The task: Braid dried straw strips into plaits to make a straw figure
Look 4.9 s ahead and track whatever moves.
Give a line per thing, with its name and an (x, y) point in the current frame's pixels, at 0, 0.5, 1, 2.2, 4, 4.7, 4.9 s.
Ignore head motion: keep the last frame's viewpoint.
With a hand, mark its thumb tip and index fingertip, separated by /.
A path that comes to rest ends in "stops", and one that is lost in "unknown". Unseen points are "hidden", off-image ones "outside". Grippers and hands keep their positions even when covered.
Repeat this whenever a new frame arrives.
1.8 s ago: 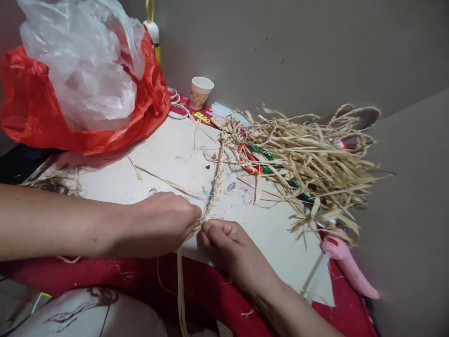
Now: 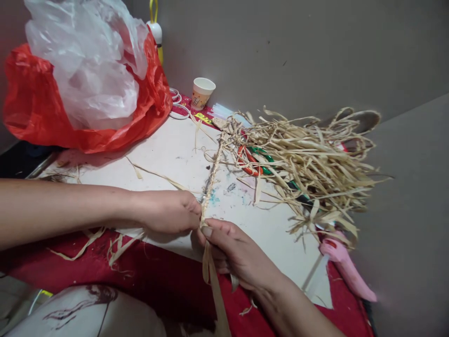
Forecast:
left hand: (202, 229)/(202, 248) (201, 227)/(195, 243) (201, 229)/(190, 240) (211, 236)/(203, 252) (201, 235)/(195, 237) (195, 233)/(193, 251) (197, 232)/(193, 251)
right hand: (201, 225)/(205, 246) (201, 231)/(198, 249) (206, 233)/(215, 253) (209, 228)/(204, 239) (200, 231)/(200, 251) (200, 232)/(198, 254) (200, 233)/(197, 254)

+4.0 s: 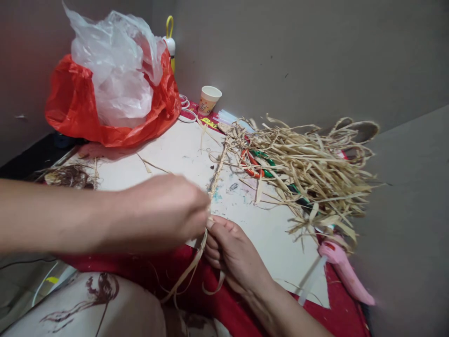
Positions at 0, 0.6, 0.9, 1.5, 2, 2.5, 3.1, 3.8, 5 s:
left hand: (206, 218)/(199, 222) (199, 220)/(197, 235) (201, 219)/(197, 235) (201, 222)/(192, 227) (202, 223)/(190, 231) (208, 225)/(202, 236) (209, 227)/(198, 233) (192, 225)/(186, 233) (200, 226)/(197, 226)
right hand: (204, 219)/(203, 236) (204, 220)/(201, 240) (204, 221)/(200, 240) (205, 228)/(208, 243) (199, 239)/(207, 257) (180, 288)/(193, 303) (207, 220)/(211, 245) (202, 223)/(209, 246) (205, 219)/(209, 241)

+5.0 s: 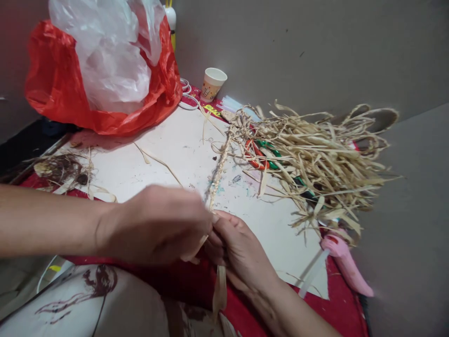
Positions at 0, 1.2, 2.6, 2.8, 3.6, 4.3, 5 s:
braided straw plait: (217, 177) (216, 178) (217, 179) (216, 171) (225, 167) stops
left hand: (203, 221)/(198, 220) (204, 219)/(198, 229) (205, 224)/(196, 233) (200, 223)/(196, 232) (204, 216)/(199, 221) (194, 215)/(192, 220) (197, 209)/(198, 216)
right hand: (207, 213)/(211, 235) (205, 224)/(200, 236) (212, 274)/(208, 287) (298, 226)/(276, 225) (248, 135)/(244, 141) (231, 129)/(233, 129) (231, 127)/(235, 130)

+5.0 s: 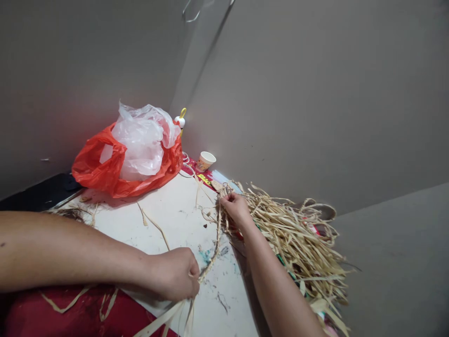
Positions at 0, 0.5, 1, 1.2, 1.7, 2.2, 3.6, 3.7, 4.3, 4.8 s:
braided straw plait: (217, 240) (222, 227) (250, 184) (251, 191) (247, 192) (271, 170) (250, 186) (252, 187) (252, 191) (247, 189)
left hand: (191, 288)/(191, 297) (198, 269)/(197, 277) (219, 206)/(219, 210) (219, 207)/(216, 210) (219, 212)/(213, 213) (244, 189)/(232, 196) (257, 194)/(244, 201) (257, 196)/(245, 203) (255, 192)/(250, 199) (250, 188)/(243, 195)
right hand: (222, 199)/(225, 202) (246, 189)/(252, 194) (282, 181)/(287, 181) (276, 185)/(274, 183) (261, 199)/(262, 200) (286, 180)/(280, 181) (248, 199)/(252, 194) (249, 201)/(254, 193) (253, 202)/(253, 197) (249, 206)/(249, 194)

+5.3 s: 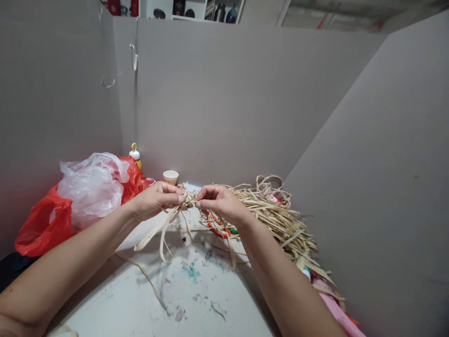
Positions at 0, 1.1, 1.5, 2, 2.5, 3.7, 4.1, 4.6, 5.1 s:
braided straw plait: (189, 200) (187, 203) (184, 202) (183, 206) (183, 203) (182, 206) (184, 203) (188, 202) (194, 196)
left hand: (187, 204)/(186, 209) (187, 204)/(180, 212) (186, 205)/(179, 214) (181, 205)/(174, 211) (182, 204)/(174, 210) (182, 209)/(175, 213) (184, 206)/(177, 212) (184, 203)/(177, 209) (175, 192)/(173, 196)
right hand: (196, 206)/(198, 205) (185, 210)/(191, 207) (187, 210)/(188, 206) (184, 211)/(186, 207) (184, 210)/(186, 206) (181, 214)/(186, 207) (184, 208)/(189, 204) (196, 203)/(194, 200) (210, 193)/(207, 189)

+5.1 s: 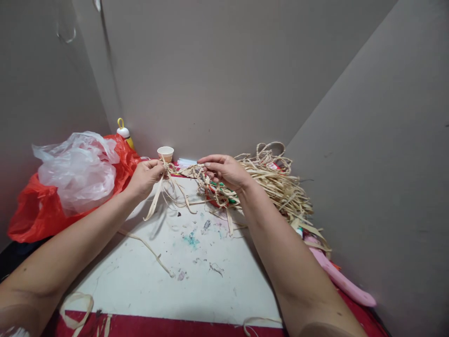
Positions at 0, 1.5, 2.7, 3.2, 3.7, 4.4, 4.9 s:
braided straw plait: (188, 171) (188, 180) (194, 183) (198, 178) (184, 182) (187, 182) (179, 179)
left hand: (167, 169)/(165, 174) (182, 189)/(185, 193) (191, 192)/(193, 200) (188, 188)/(190, 196) (182, 181)/(186, 191) (185, 184)/(187, 199) (176, 178)/(181, 186)
right hand: (205, 167)/(201, 163) (192, 184)/(193, 187) (196, 182)/(198, 185) (208, 181)/(206, 182) (195, 184)/(185, 182) (194, 184)/(201, 187) (183, 178)/(181, 188)

